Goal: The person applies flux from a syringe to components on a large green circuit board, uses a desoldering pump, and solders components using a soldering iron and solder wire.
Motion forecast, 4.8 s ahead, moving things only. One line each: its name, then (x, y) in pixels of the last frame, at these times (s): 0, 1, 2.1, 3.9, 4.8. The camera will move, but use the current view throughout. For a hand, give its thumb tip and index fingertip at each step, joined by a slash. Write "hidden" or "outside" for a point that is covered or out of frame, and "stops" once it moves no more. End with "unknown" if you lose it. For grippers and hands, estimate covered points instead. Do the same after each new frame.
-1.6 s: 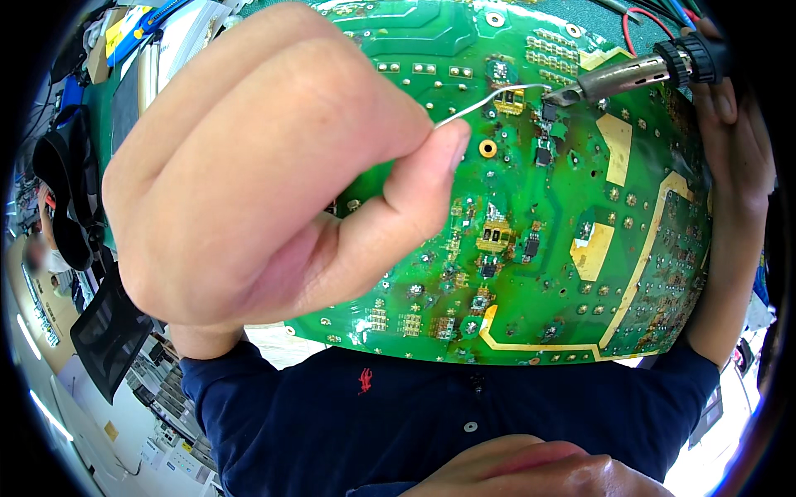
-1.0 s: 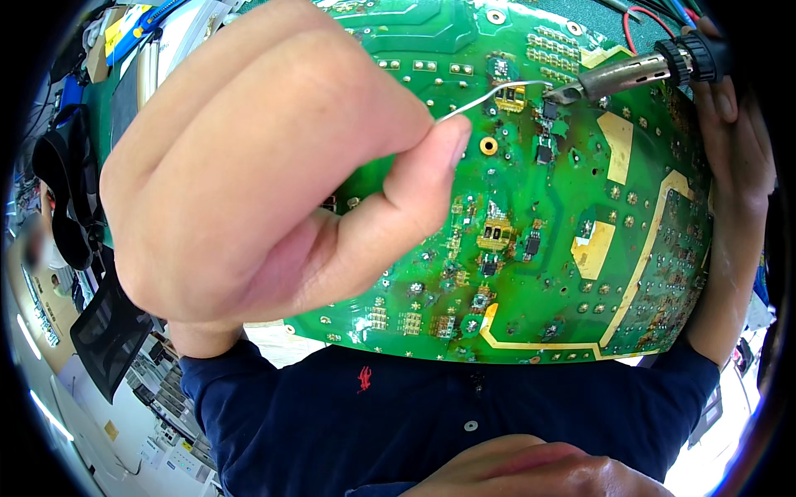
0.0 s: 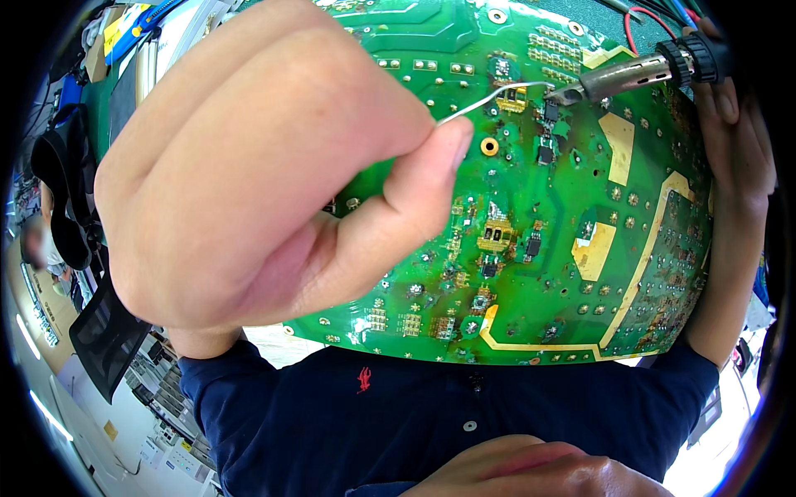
silver solder wire: (473, 106) (474, 108) hidden (464, 100) (458, 97)

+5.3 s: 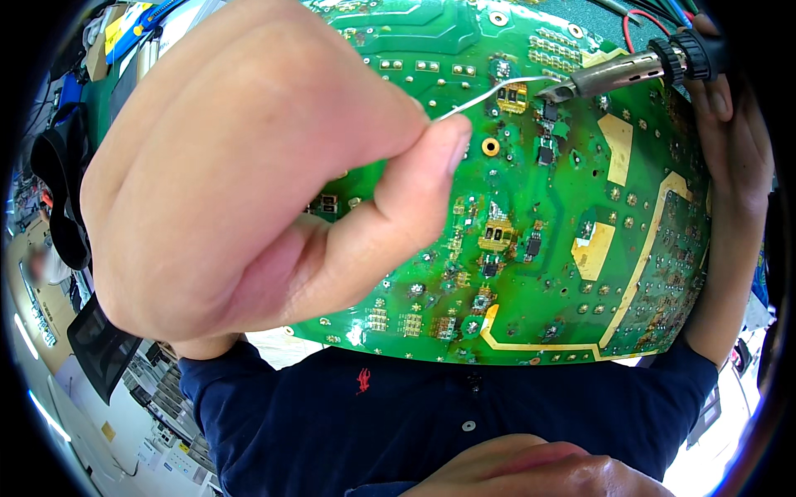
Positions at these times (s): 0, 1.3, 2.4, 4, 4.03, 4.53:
soldering iron with black handle: hidden (675, 61) (676, 60) hidden hidden (728, 212)
left hand: (391, 111)/(379, 104) (384, 115)/(377, 104) (387, 107)/(376, 97) (343, 28)/(323, 17) unknown

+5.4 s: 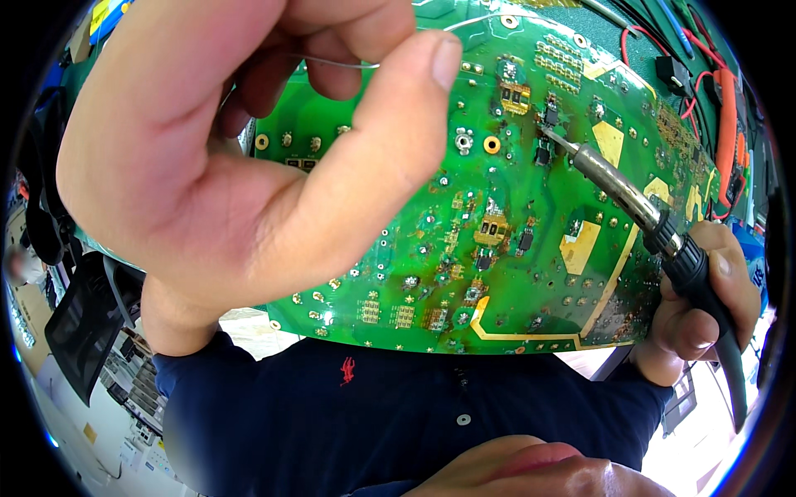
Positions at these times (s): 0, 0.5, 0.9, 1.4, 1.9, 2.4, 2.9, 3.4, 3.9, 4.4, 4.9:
soldering iron with black handle: (669, 240) (668, 240) (670, 243) (672, 251) (675, 249) (674, 246) (687, 235) (680, 232) (675, 236) stops
silver solder wire: (460, 24) (461, 25) (460, 25) (469, 106) (481, 112) (475, 105) (478, 110) (470, 103) stops
left hand: (363, 47)/(350, 28) (375, 52)/(362, 31) (375, 52)/(365, 34) (419, 115)/(432, 99) (424, 119)/(438, 106) (439, 115)/(451, 99) (416, 115)/(433, 99) (426, 114)/(444, 94) (399, 116)/(416, 94) (409, 113)/(426, 93) (416, 114)/(437, 90)
right hand: (690, 361)/(720, 250) (687, 361)/(721, 248) (687, 364)/(724, 253) (701, 374)/(726, 276) (693, 372)/(728, 273) (695, 372)/(724, 273) (715, 353)/(737, 259) (700, 360)/(741, 252) (699, 359)/(726, 254) (695, 364)/(724, 258) unknown

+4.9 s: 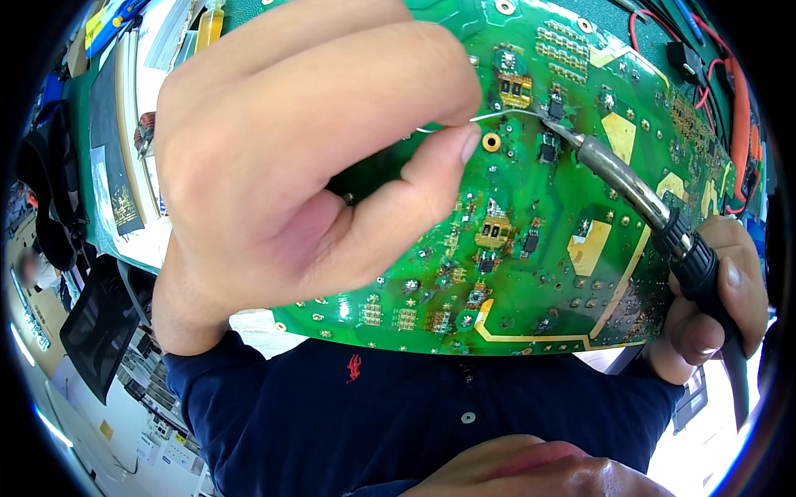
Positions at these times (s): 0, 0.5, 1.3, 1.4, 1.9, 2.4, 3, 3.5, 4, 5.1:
soldering iron with black handle: (678, 240) (678, 240) (674, 249) (676, 252) (672, 249) (671, 251) (666, 250) (678, 257) (668, 254) (729, 168)
silver solder wire: (485, 117) (494, 114) (508, 129) (507, 128) (499, 125) (509, 112) (488, 112) (483, 105) (495, 111) (532, 79)
left hand: (436, 123)/(457, 102) (426, 122)/(449, 99) (456, 139)/(465, 115) (457, 139)/(467, 115) (434, 132)/(458, 111) (425, 126)/(447, 97) (410, 122)/(428, 92) (404, 117)/(422, 85) (419, 116)/(442, 85) (458, 81)/(491, 59)

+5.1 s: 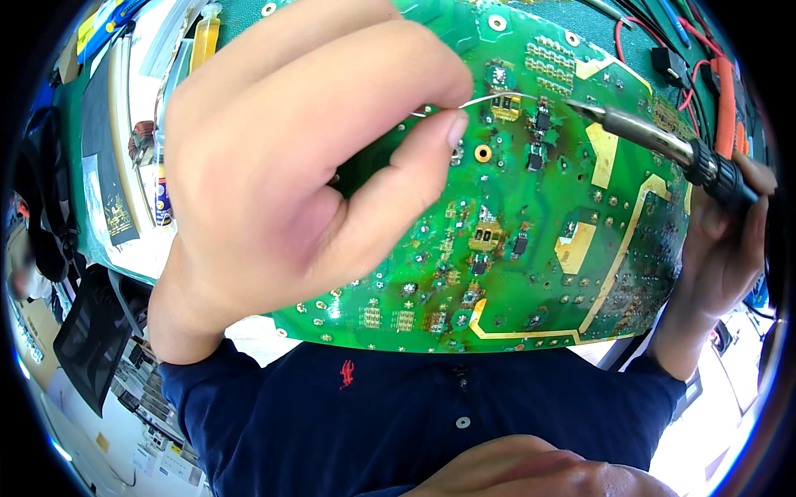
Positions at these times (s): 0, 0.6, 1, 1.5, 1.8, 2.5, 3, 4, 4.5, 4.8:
soldering iron with black handle: (703, 164) (671, 133) (675, 124) (700, 114) (682, 53) (656, 50) (652, 46) (642, 54) (639, 51) (653, 53)
silver solder wire: (476, 101) (466, 121) (466, 120) (467, 101) (352, 75) (436, 71) (439, 72) (436, 55) (434, 46) (450, 43)
left hand: (406, 108)/(434, 87) (397, 132)/(419, 109) (398, 134)/(418, 107) (402, 116)/(412, 77) (398, 107)/(411, 63) (378, 106)/(390, 59) (366, 100)/(379, 50) unknown
right hand: (765, 207)/(730, 136) (740, 141)/(687, 83) (740, 135)/(690, 73) (741, 135)/(695, 70) (746, 137)/(707, 77) (717, 82)/(683, 50) (702, 59)/(673, 37) unknown

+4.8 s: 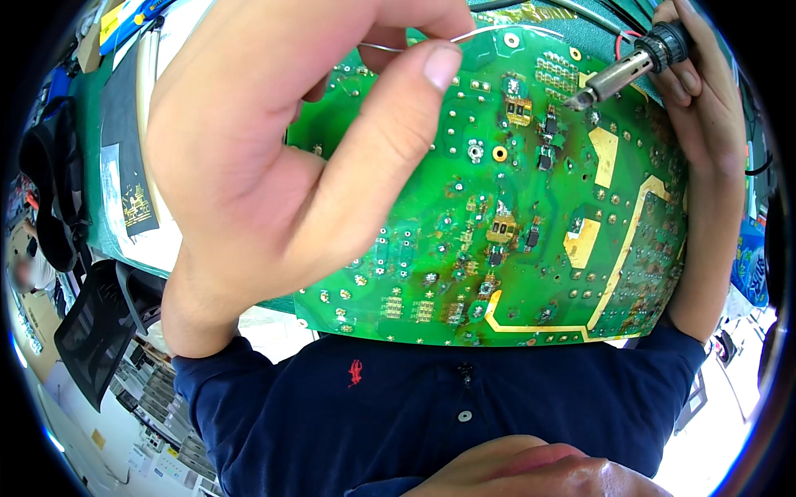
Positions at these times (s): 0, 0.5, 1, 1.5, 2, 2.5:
soldering iron with black handle: (654, 51) hidden (706, 158) (696, 164) (704, 162) (714, 170)
silver solder wire: (470, 34) outside outside outside (401, 13) (391, 19)
left hand: (393, 53)/(410, 11) (303, 18)/outside (289, 15)/outside (299, 21)/outside (335, 55)/(357, 17) (326, 62)/(349, 26)

